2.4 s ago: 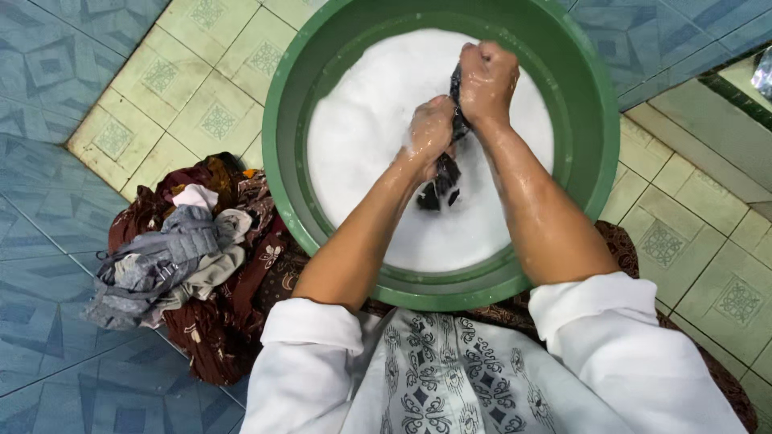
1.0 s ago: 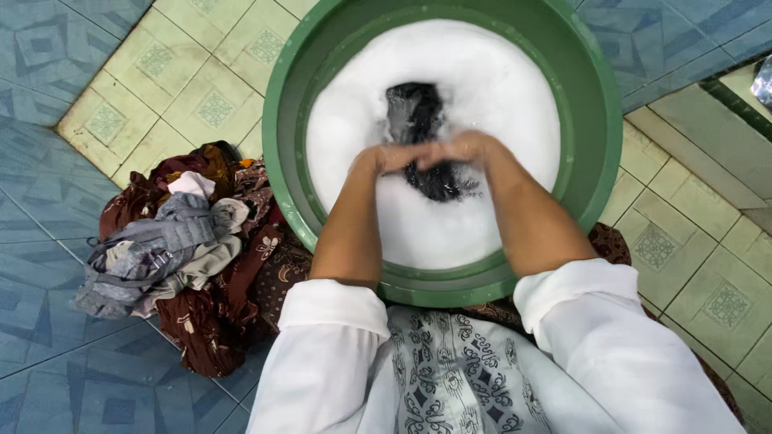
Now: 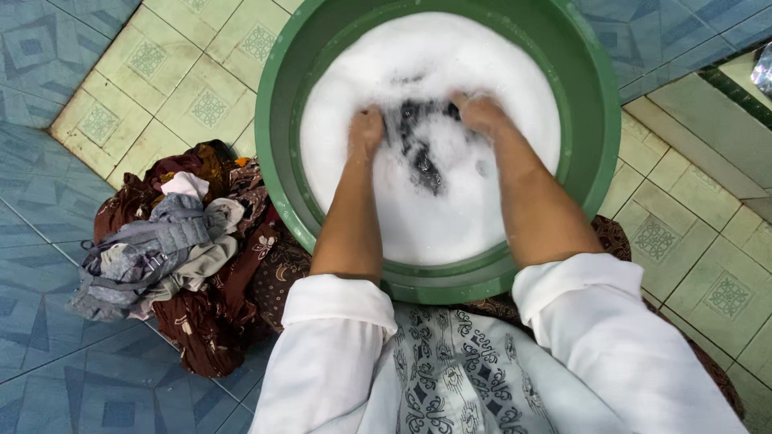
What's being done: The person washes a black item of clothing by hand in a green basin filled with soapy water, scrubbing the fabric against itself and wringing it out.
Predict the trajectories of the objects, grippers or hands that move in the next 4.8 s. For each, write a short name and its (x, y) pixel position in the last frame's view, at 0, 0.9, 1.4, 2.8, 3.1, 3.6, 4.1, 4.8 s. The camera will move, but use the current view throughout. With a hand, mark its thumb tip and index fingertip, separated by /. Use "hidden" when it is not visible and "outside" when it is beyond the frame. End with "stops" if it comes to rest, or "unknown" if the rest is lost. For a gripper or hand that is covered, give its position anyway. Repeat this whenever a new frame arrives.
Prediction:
black garment: (420, 139) (415, 85) (411, 105) (428, 87) (456, 107) (432, 145) (418, 166) (463, 151)
left hand: (387, 123)/(378, 123) (358, 56)/(364, 67) (375, 47)/(387, 40) (348, 23)/(347, 56) (396, 114)/(374, 90) (437, 146)/(430, 125) (421, 151)/(410, 140) (331, 133)/(333, 131)
right hand: (451, 112)/(456, 107) (491, 76)/(488, 72) (450, 105)/(445, 81) (494, 60)/(493, 60) (541, 67)/(536, 66) (448, 162)/(455, 128) (438, 173)/(434, 151) (554, 85)/(545, 56)

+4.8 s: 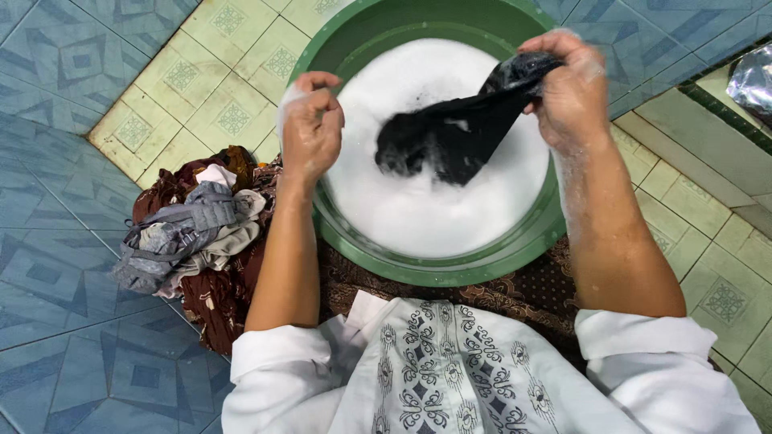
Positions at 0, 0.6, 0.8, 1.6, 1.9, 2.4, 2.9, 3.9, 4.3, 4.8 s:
black garment: (458, 130) (470, 120) (449, 119) (421, 119) (456, 130) (445, 125) (447, 116) (456, 82) (425, 142) (432, 135)
left hand: (345, 114)/(347, 111) (419, 115)/(422, 114) (387, 103)/(387, 109) (384, 98)/(408, 95) (377, 116)/(370, 109) (373, 113)/(407, 108) (395, 175)/(395, 175) (288, 73)/(293, 52) (402, 167)/(386, 156) (406, 186)/(398, 182)
right hand: (533, 72)/(522, 46) (547, 58)/(527, 39) (553, 82)/(539, 65) (469, 177)/(442, 168) (568, 126)/(559, 91) (518, 96)/(482, 95) (460, 157)/(445, 152) (673, 51)/(633, 15) (486, 134)/(453, 126) (442, 171)/(438, 169)

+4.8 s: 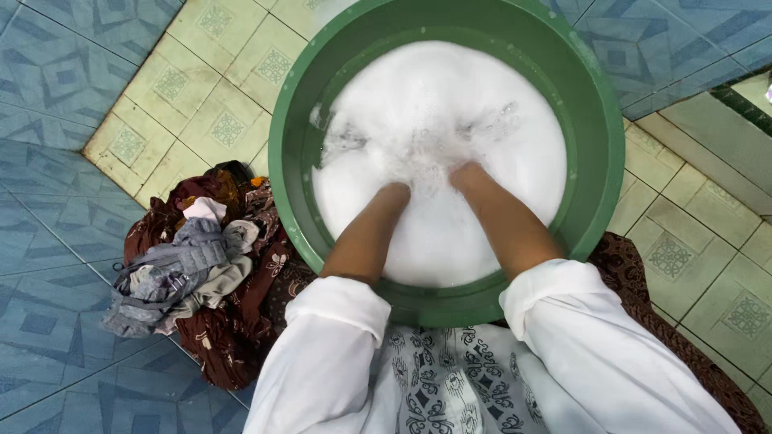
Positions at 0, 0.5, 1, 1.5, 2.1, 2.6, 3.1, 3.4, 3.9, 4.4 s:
black garment: (435, 161) (444, 158) (439, 163) (438, 154) (437, 136) (431, 192) (446, 158) (459, 129) (424, 159) (442, 154)
left hand: (410, 196)/(402, 190) (323, 148)/(339, 136) (387, 174)/(396, 161) (409, 194)/(412, 190) (324, 96)/(341, 86) (405, 202)/(396, 189) (422, 201)/(414, 197) (416, 124)/(423, 129) (413, 122)/(454, 161) (435, 122)/(447, 123)
right hand: (448, 176)/(444, 172) (553, 109)/(534, 100) (475, 154)/(482, 139) (453, 171)/(458, 168) (553, 65)/(549, 65) (455, 186)/(462, 163) (448, 183)/(456, 175) (487, 76)/(498, 69) (421, 118)/(430, 127) (395, 164)/(419, 172)

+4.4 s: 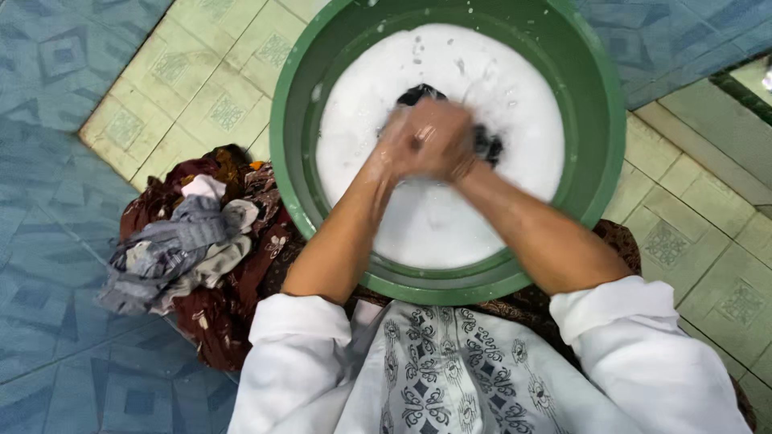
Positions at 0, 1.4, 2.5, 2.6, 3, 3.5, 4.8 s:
black garment: (440, 123) (433, 110) (416, 135) (421, 137) (448, 154) (432, 161) hidden
left hand: (434, 95)/(445, 97) (444, 73)/(445, 71) (411, 99)/(418, 97) (426, 113)/(434, 113) (441, 131)/(449, 145) (418, 90)/(440, 109) (419, 188)/(422, 150)
right hand: (394, 127)/(417, 137) (475, 59)/(459, 46) (444, 64)/(427, 70) (469, 55)/(419, 74) (437, 95)/(447, 74) (419, 107)/(422, 105) (459, 190)/(463, 174)

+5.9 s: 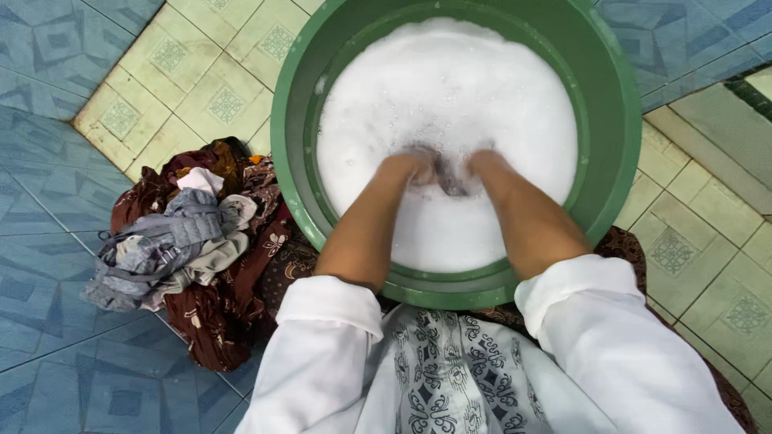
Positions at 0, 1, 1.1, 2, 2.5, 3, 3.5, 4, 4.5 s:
black garment: hidden hidden (469, 166) (457, 107) (435, 84) (448, 111) (476, 99) (493, 130) (495, 111)
left hand: (429, 191)/(424, 162) (428, 208)/(418, 181) (432, 206)/(423, 179) (449, 61)/(438, 27) (412, 60)/(412, 32) (454, 139)/(458, 125) (466, 148)/(463, 133) (479, 188)/(483, 175) (507, 154)/(506, 153)
right hand: (463, 167)/(458, 160) (462, 171)/(460, 156) (458, 147)/(457, 131) (518, 19)/(436, 58) (452, 144)/(444, 77) (475, 78)/(484, 50) (523, 52)/(519, 6) (508, 65)/(516, 59) (550, 30)/(456, 43)

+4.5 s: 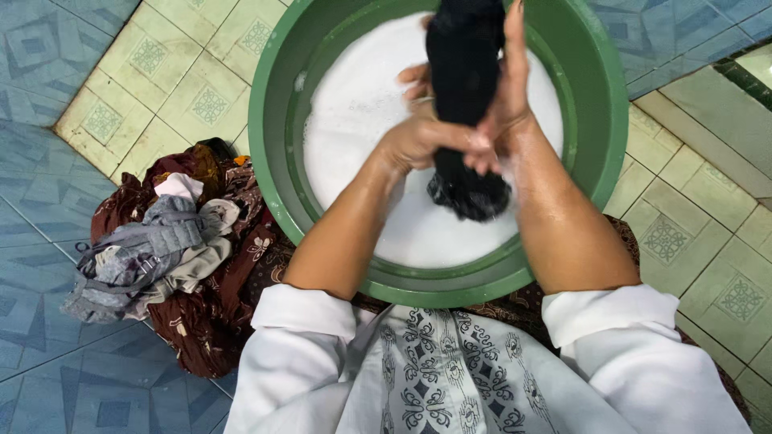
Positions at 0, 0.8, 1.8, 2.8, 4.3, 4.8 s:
black garment: (466, 102) (388, 54) (399, 58) (422, 96) (430, 96) (435, 87)
left hand: (480, 143)/(479, 143) (422, 56)/(414, 74) (422, 65)/(409, 67) (418, 88)/(414, 63) (430, 130)/(413, 139) (441, 106)/(435, 116)
right hand: (511, 20)/(426, 39) (404, 147)/(409, 135) (399, 133)/(405, 124) (454, 162)/(414, 157) (461, 48)/(471, 55) (459, 48)/(473, 42)

